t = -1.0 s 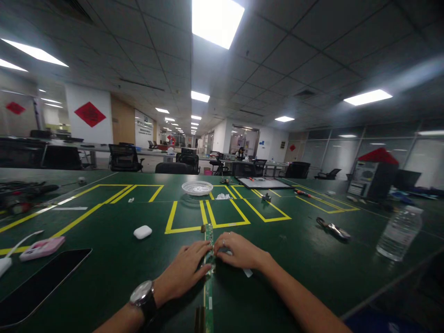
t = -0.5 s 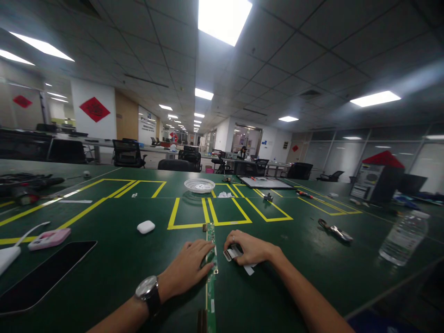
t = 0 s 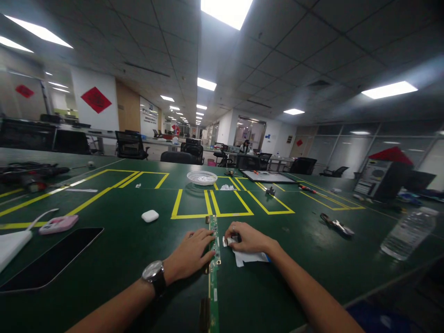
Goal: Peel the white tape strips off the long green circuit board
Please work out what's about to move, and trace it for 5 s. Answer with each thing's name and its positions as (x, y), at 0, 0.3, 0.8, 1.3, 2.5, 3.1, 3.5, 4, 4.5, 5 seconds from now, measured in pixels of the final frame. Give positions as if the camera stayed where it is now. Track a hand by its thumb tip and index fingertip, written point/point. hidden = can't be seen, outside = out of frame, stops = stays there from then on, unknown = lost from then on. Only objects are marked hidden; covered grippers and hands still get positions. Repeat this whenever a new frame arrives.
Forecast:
long green circuit board: (214, 265) (214, 265) (214, 265) (213, 265) (221, 227) (231, 219) (231, 219) (231, 219) (230, 218) (219, 227)
white ribbon cable with blue tip: (246, 256) (243, 258) (242, 259) (242, 259) (253, 243) (253, 243) (253, 243) (253, 246) (246, 254) (246, 254)
left hand: (215, 253)/(218, 240) (216, 253)/(218, 240) (216, 252)/(218, 240) (217, 253)/(221, 240) (201, 222)/(205, 222) (210, 239)/(214, 236) (210, 239)/(214, 236) (209, 240)/(215, 237) (208, 239)/(214, 237) (206, 229)/(212, 227)
right hand: (231, 246)/(226, 241) (228, 247)/(223, 242) (224, 246)/(222, 242) (226, 246)/(224, 245) (244, 219)/(242, 224) (242, 221)/(249, 216) (248, 215)/(250, 217) (241, 237)/(236, 233) (238, 220)/(237, 216) (225, 232)/(224, 225)

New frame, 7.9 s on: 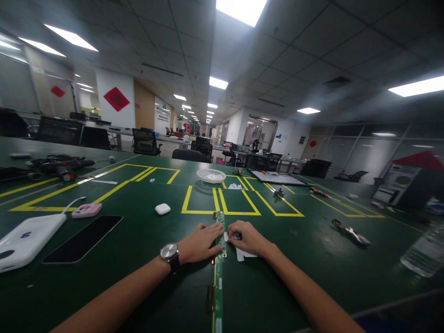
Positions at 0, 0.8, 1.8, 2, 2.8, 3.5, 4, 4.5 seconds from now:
long green circuit board: (219, 260) (221, 245) (237, 218) (237, 218) (216, 229) (214, 250) (213, 258) (214, 258)
white ribbon cable with blue tip: (245, 253) (256, 245) (256, 245) (256, 245) (256, 245) (255, 241) (248, 247) (239, 256)
left hand: (225, 248)/(228, 231) (214, 225)/(219, 218) (216, 233)/(220, 226) (216, 233)/(220, 227) (209, 219)/(213, 218) (218, 245)/(223, 232) stops
right hand: (231, 240)/(231, 240) (234, 227)/(225, 227) (252, 218)/(250, 220) (254, 215)/(252, 216) (230, 230)/(230, 221) (253, 222)/(256, 222) (236, 233)/(236, 229) (225, 240)/(226, 236)

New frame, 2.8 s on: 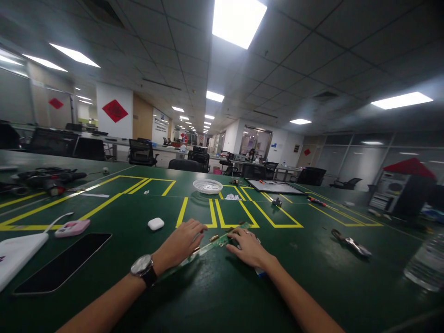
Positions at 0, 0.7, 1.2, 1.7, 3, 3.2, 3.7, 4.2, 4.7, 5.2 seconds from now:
long green circuit board: (212, 245) (210, 270) (209, 280) (210, 279) (207, 275) (211, 261) (240, 228) stops
white ribbon cable with blue tip: (257, 268) (253, 258) (245, 266) (236, 278) (257, 259) (257, 259) (257, 259) (257, 259) (257, 259) (263, 255)
left hand: (204, 234)/(208, 233) (214, 264)/(220, 248) (216, 263)/(217, 248) (217, 265)/(216, 248) (209, 239)/(212, 228) (203, 230)/(207, 224) (212, 253)/(221, 244) (214, 257)/(222, 243) stops
right hand: (227, 246)/(227, 236) (251, 235)/(254, 235) (233, 249)/(233, 245) (221, 257)/(222, 252) (217, 257)/(206, 255) (232, 239)/(225, 237) (258, 231)/(257, 227) (255, 241)/(258, 228) (254, 244)/(258, 228) (254, 247)/(258, 227)

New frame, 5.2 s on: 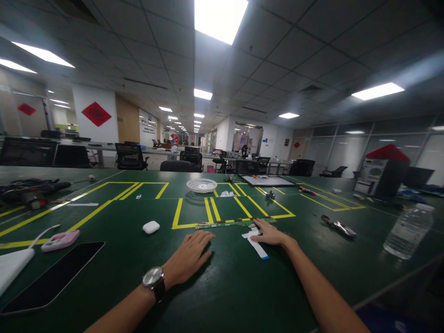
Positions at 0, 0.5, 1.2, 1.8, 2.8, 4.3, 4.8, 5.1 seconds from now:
long green circuit board: (234, 223) (234, 223) (234, 223) (215, 247) (219, 276) (221, 275) (214, 276) (214, 276)
white ribbon cable with blue tip: (257, 244) (252, 246) (247, 261) (247, 261) (247, 264) (243, 267) (238, 261) (238, 261)
left hand: (211, 252)/(217, 238) (210, 253)/(217, 241) (208, 251)/(217, 241) (207, 240)/(213, 234) (215, 261)/(216, 247) (215, 262)/(217, 248) stops
right hand: (250, 239)/(253, 220) (247, 238)/(245, 235) (232, 231)/(230, 233) (223, 241)/(218, 234) (233, 249)/(229, 247) (225, 248)/(223, 247) (222, 250)/(221, 250) (221, 250)/(221, 250)

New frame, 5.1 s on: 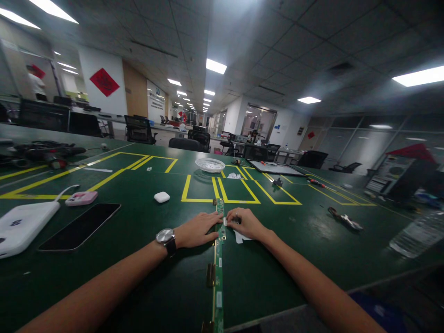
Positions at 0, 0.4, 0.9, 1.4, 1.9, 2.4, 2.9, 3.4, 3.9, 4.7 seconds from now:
long green circuit board: (219, 246) (220, 243) (232, 204) (242, 203) (242, 203) (242, 203) (242, 202) (215, 226) (215, 246) (216, 246)
white ribbon cable with blue tip: (242, 237) (257, 226) (257, 226) (257, 226) (257, 226) (253, 229) (247, 234) (247, 234) (245, 236) (241, 243)
left hand: (219, 235)/(226, 223) (220, 230)/(227, 209) (206, 201)/(207, 190) (216, 223)/(222, 209) (217, 223)/(223, 211) (212, 216)/(221, 205) (210, 216)/(220, 208) (212, 209)/(220, 203) (217, 229)/(222, 220) (218, 229)/(221, 221)
right hand: (227, 225)/(227, 225) (228, 220)/(222, 224) (254, 203)/(252, 207) (246, 207)/(255, 202) (255, 204)/(257, 203) unknown

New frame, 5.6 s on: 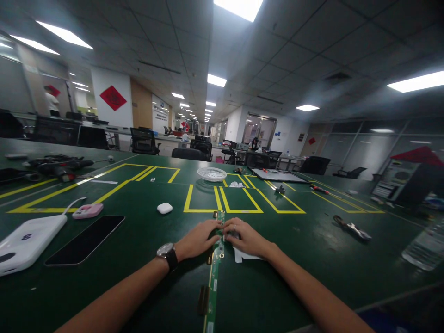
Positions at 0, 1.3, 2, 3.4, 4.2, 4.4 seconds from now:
long green circuit board: (216, 256) (234, 214) (234, 214) (217, 243) (218, 254) (219, 255)
white ribbon cable with blue tip: (246, 254) (246, 254) (252, 240) (250, 251) (247, 248) (249, 255)
left hand: (219, 235)/(224, 228) (213, 231)/(218, 227) (213, 231)/(219, 226) (213, 225)/(219, 221) (222, 245)/(226, 233) (222, 247)/(225, 233)
right hand: (228, 238)/(222, 236) (243, 219)/(251, 213) (243, 230)/(240, 227) (225, 240)/(220, 233) (237, 239)/(232, 234) (233, 238)/(231, 232)

